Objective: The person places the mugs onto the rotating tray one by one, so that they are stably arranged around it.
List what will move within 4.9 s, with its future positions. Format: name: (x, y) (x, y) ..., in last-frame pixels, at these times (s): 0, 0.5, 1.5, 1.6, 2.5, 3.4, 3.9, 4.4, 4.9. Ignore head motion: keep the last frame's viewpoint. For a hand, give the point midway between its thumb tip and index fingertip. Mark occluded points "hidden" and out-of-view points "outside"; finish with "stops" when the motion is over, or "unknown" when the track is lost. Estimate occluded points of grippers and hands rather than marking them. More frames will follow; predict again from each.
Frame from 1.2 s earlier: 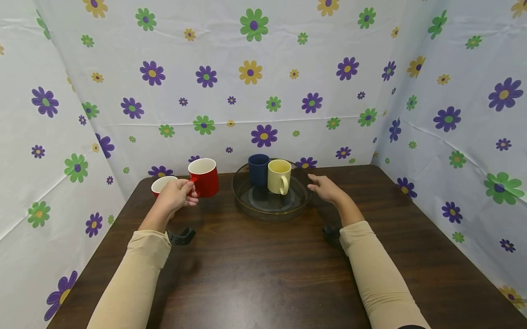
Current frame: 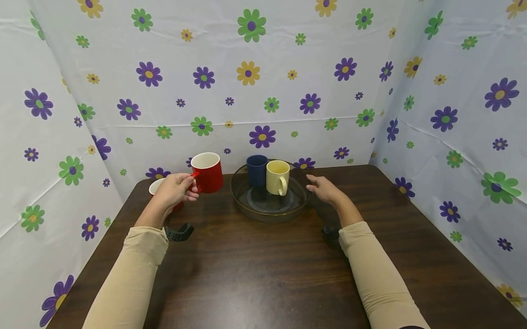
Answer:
red mug with white interior: (207, 173) (210, 171) (217, 172) (218, 172) (223, 176) (226, 178) (229, 179) (232, 178) (235, 178)
left hand: (194, 183) (195, 182) (201, 181) (202, 182) (207, 185) (210, 186) (212, 186) (215, 186) (217, 186)

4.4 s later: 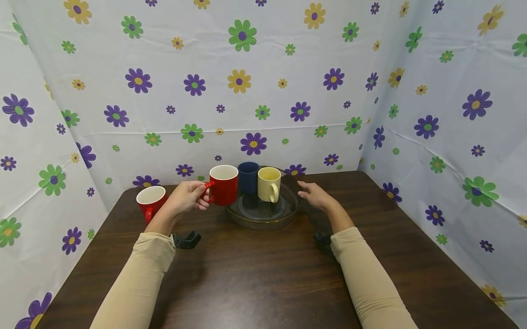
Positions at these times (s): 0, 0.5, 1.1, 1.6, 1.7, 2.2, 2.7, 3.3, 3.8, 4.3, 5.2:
red mug with white interior: (224, 185) (226, 184) (230, 186) (233, 186) (235, 186) (238, 188) (243, 190) (247, 191) (251, 192) (254, 195) (255, 197)
left hand: (206, 193) (209, 193) (212, 193) (215, 194) (216, 194) (220, 195) (224, 195) (229, 196) (234, 195) (237, 196) (241, 199)

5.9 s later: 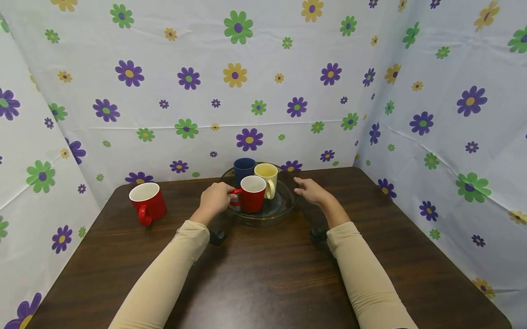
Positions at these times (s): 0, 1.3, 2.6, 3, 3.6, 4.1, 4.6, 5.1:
left hand: (236, 198) (240, 200) (128, 200) (137, 214) (142, 220) stops

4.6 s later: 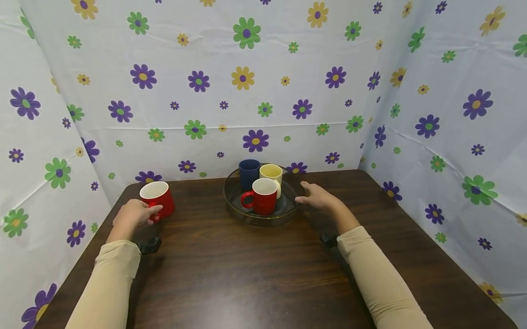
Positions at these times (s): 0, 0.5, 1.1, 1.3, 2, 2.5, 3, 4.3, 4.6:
red mug with white interior: (158, 198) (159, 199) (159, 198) (159, 198) (159, 198) (158, 199) (163, 197) (174, 201) (173, 202)

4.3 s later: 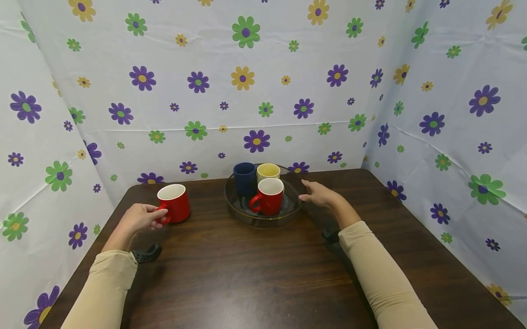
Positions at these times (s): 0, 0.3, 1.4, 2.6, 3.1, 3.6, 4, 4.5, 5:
red mug with white interior: (175, 203) (174, 203) (177, 197) (180, 192) (183, 189) (187, 189) (192, 189) (195, 189) (197, 188)
left hand: (163, 216) (162, 217) (167, 209) (167, 204) (170, 202) (174, 202) (177, 202) (179, 202) (182, 201)

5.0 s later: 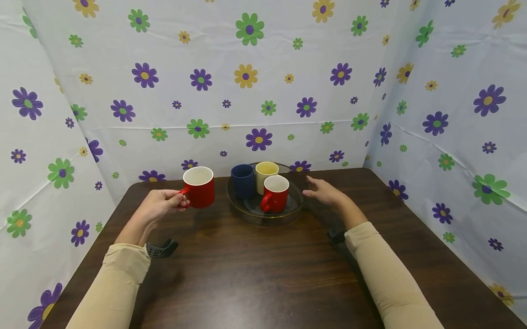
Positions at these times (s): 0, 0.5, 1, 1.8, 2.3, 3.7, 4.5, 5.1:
red mug with white interior: (199, 186) (201, 188) (204, 188) (209, 188) (213, 188) (227, 188) (238, 188) (247, 188)
dark blue mug: (243, 181) (243, 180) (242, 183) (241, 183) hidden (247, 186) (238, 182) (231, 179)
left hand: (184, 199) (186, 201) (188, 200) (192, 200) (195, 200) (209, 198) (219, 197) (229, 195)

